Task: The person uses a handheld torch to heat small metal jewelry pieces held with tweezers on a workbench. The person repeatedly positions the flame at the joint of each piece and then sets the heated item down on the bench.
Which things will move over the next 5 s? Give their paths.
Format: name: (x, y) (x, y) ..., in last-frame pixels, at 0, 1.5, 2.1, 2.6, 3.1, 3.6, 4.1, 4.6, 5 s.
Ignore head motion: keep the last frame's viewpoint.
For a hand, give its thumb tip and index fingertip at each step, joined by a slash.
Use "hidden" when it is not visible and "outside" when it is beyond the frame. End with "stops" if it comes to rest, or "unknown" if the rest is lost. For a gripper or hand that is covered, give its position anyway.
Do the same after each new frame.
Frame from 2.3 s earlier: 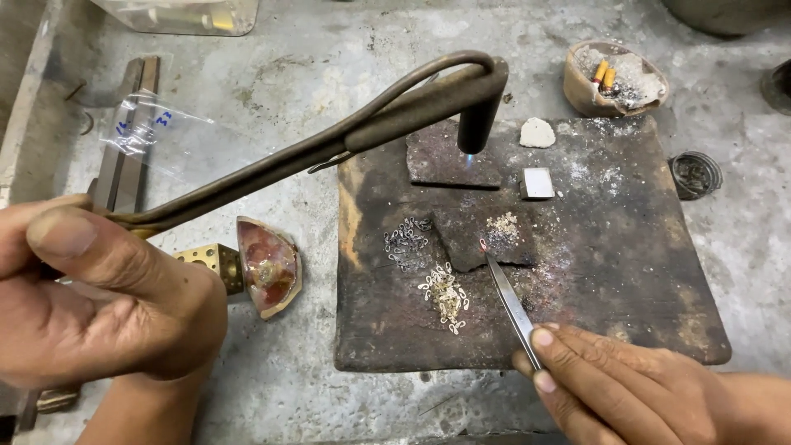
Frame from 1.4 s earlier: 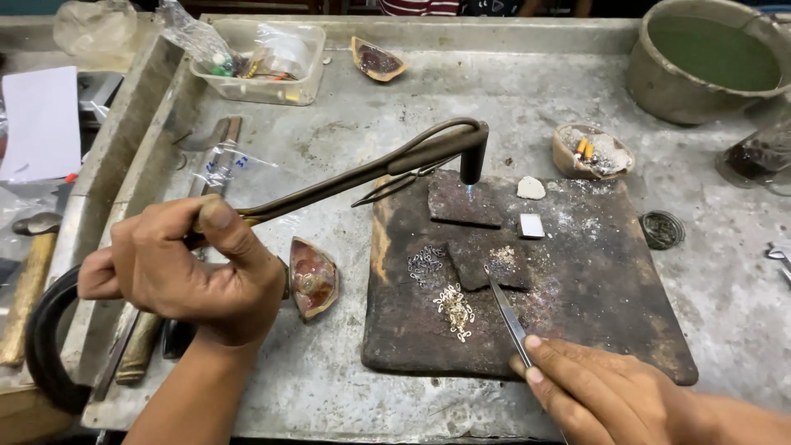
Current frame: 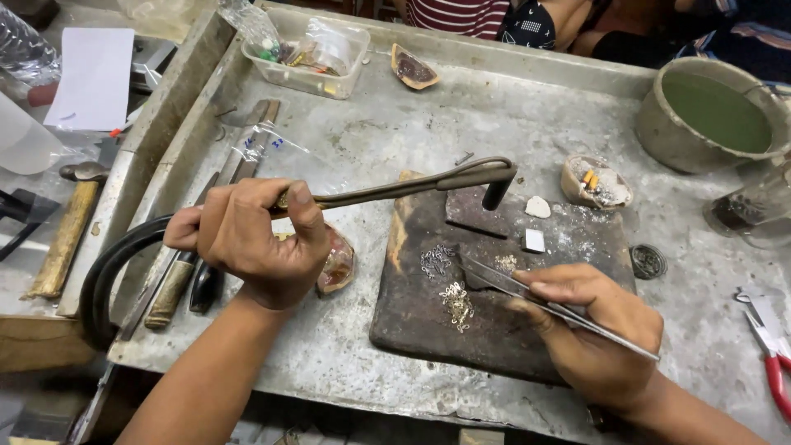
brass gas torch: (340, 200) (369, 218) (377, 257) (394, 245) (402, 260) stops
long silver tweezers: (556, 309) (617, 298) (619, 294) (653, 276) (641, 265) (635, 266) stops
left hand: (290, 187)/(292, 201) (300, 198)/(292, 208) (303, 232)/(292, 229) (315, 216)/(300, 213) (331, 236)/(315, 227) (331, 232)/(320, 229) (335, 228)/(321, 222) (335, 236)/(320, 228) (339, 238)/(320, 227)
right hand: (514, 309)/(540, 292) (582, 300)/(598, 294) (586, 292)/(604, 287) (636, 284)/(638, 271) (606, 272)/(608, 265) (601, 272)/(608, 266) (604, 270)/(610, 264) (600, 270)/(605, 266) (598, 272)/(602, 263)

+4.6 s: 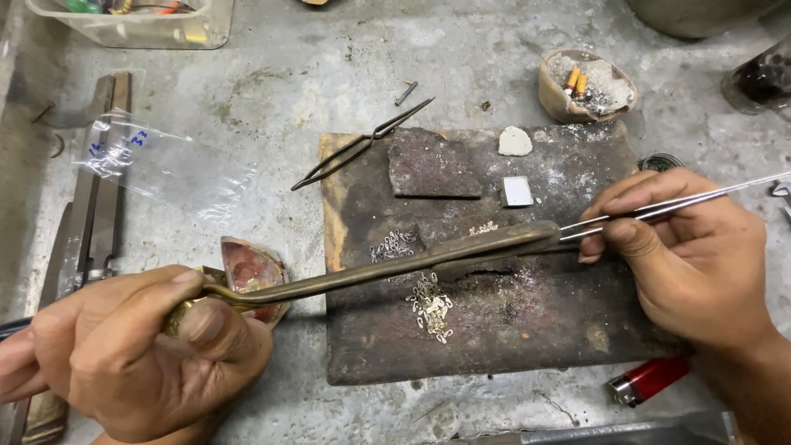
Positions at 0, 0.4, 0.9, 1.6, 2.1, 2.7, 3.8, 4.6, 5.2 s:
left hand: (198, 295)/(184, 277) (202, 298)/(179, 280) (189, 290)/(173, 277) (202, 302)/(183, 283) (201, 301)/(185, 283) (201, 302)/(187, 284) (169, 285)/(169, 279) (174, 299)/(166, 289) (183, 299)/(174, 282)

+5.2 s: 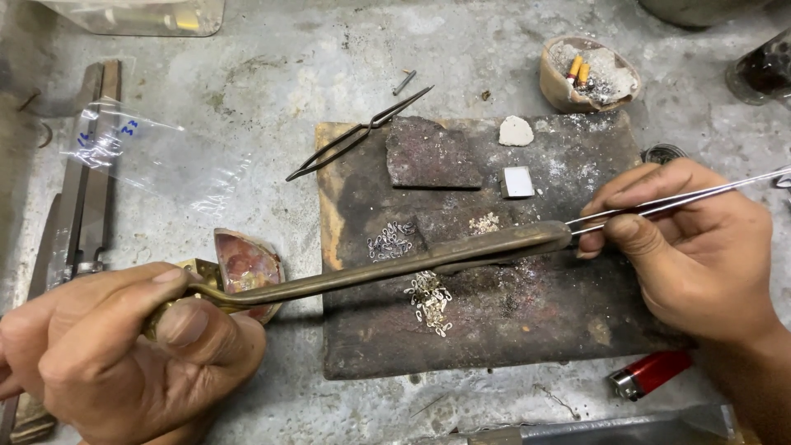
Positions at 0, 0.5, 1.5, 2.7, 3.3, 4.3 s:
brass gas torch: (321, 283) (310, 279) (294, 254) (334, 291) (338, 299) (330, 301)
long silver tweezers: (653, 206) (672, 212) (666, 237) (667, 214) (658, 214) (660, 215)
left hand: (173, 291)/(165, 274) (140, 291)/(143, 274) (105, 258)/(162, 309) (186, 286)/(181, 273) (160, 292)/(152, 287) (145, 298)/(133, 285)
right hand: (610, 221)/(620, 209) (641, 223)/(645, 208) (629, 253)/(626, 243) (644, 223)/(653, 206) (634, 224)/(645, 210) (629, 222)/(646, 212)

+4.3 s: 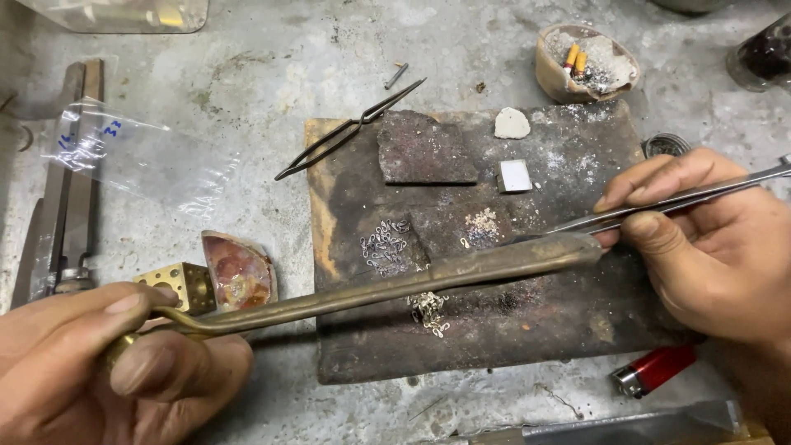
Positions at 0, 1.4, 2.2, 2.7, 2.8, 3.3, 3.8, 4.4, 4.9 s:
brass gas torch: (319, 304) (314, 294) (314, 291) (313, 288) (307, 285) (292, 285) (293, 282) (298, 279) (313, 284)
long silver tweezers: (661, 206) (663, 204) (668, 204) (669, 202) (689, 180) (680, 162) (678, 162) (683, 170) (655, 184)
left hand: (122, 306)/(106, 293) (134, 327)/(106, 293) (140, 314)/(119, 286) (142, 305)/(127, 284) (121, 312)/(107, 286) (96, 318)/(104, 284) (90, 316)/(102, 282) (140, 291)/(131, 280) (157, 286)/(153, 283)
right hand: (629, 215)/(646, 204) (627, 220)/(642, 204) (627, 218)/(644, 202) (638, 208)/(653, 196) (654, 183)/(672, 177) (631, 163)/(660, 161) (625, 164)/(656, 160) (648, 178)/(642, 172) (612, 194)/(614, 190)

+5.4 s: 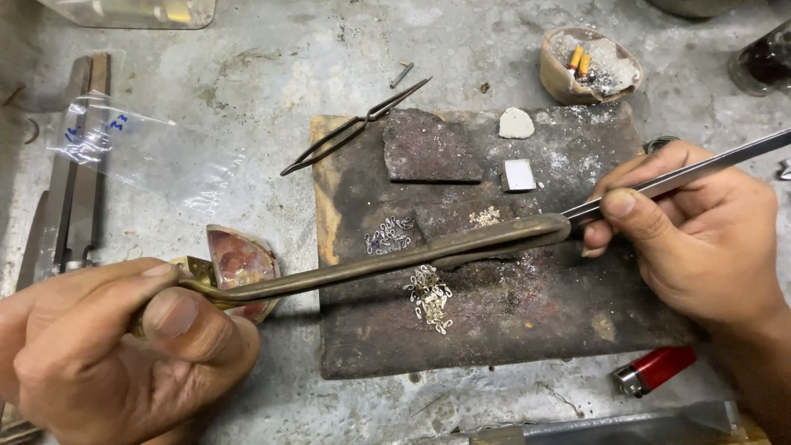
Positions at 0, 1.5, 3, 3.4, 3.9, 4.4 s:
brass gas torch: (319, 278) (298, 265) (317, 272) (317, 273) (318, 285) (277, 263)
long silver tweezers: (653, 187) (685, 184) (669, 192) (668, 193) (665, 196) (659, 199)
left hand: (173, 272)/(169, 269) (115, 281)/(125, 264) (171, 276)/(167, 265) (174, 278)/(169, 269) (157, 292)/(158, 285) (89, 278)/(68, 334)
right hand: (609, 198)/(621, 195) (634, 183)/(667, 175) (616, 206)/(635, 194) stops

